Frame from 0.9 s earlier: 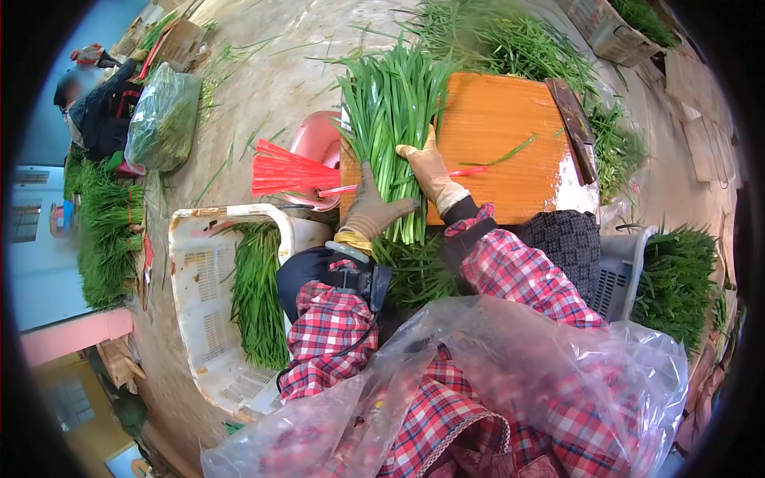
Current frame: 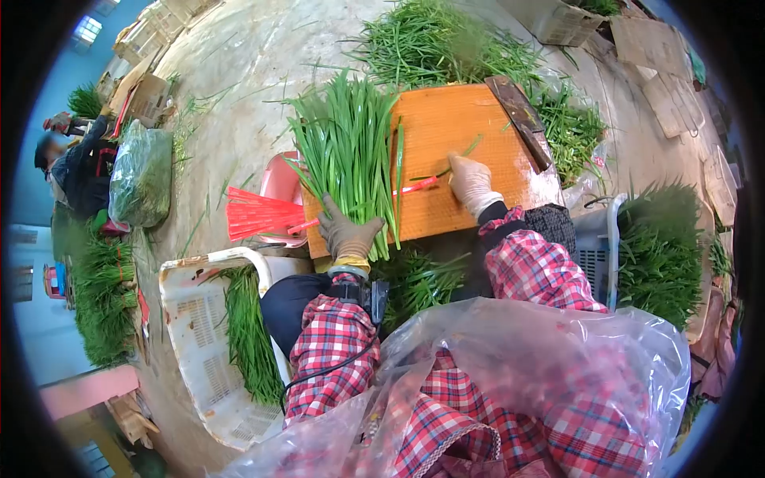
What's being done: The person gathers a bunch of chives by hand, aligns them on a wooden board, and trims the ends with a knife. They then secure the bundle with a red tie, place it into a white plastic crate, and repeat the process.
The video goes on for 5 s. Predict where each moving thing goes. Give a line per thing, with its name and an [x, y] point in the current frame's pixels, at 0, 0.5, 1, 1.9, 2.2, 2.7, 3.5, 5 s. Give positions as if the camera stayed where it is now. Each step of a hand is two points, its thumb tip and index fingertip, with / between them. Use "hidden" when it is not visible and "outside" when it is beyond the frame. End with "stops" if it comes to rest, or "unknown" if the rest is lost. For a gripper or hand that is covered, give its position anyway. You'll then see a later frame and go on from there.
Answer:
single red tie: [409, 189] [409, 189] [409, 189] [409, 189] [410, 188] [406, 207] [386, 220] [306, 215]
left hand: [377, 222]/[321, 194] [378, 223]/[323, 196] [382, 223]/[323, 195] [393, 222]/[335, 192] [390, 221]/[332, 193] [389, 221]/[328, 194] [383, 221]/[326, 197] [324, 234]/[319, 238]
right hand: [454, 168]/[452, 164] [436, 271]/[435, 269] [396, 216]/[396, 217] [458, 180]/[453, 170] [434, 176]/[433, 173] [427, 210]/[426, 213] [393, 216]/[386, 212] [351, 209]/[345, 201]

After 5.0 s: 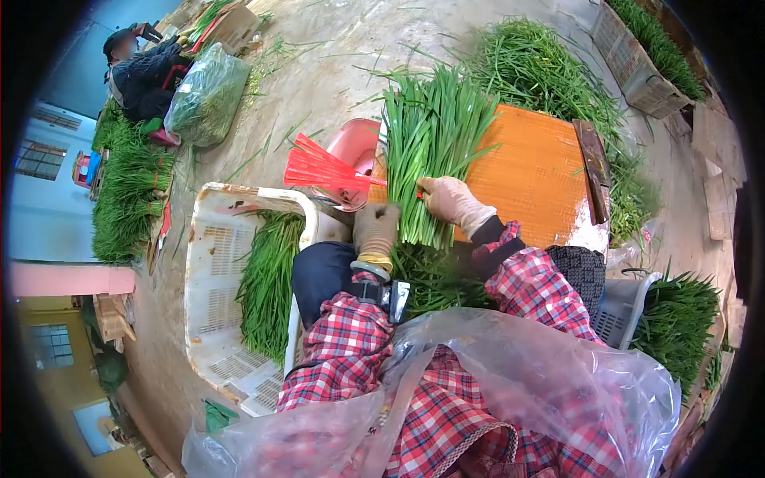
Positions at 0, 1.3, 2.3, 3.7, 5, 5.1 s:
bunch of green chives: [430, 149] [430, 149] [430, 149] [456, 147] stops
single red tie: [380, 183] [383, 185] [390, 192] [472, 194] [472, 201] [472, 202]
left hand: [388, 207]/[380, 210] [368, 196]/[372, 191] [382, 188]/[381, 192] [461, 196]/[460, 196] [457, 197]/[453, 200] [456, 197]/[453, 199]
right hand: [423, 193]/[419, 184] [409, 201]/[403, 193] [419, 204]/[398, 189] [483, 204]/[481, 196] [479, 194]/[474, 196] [481, 192]/[479, 193]

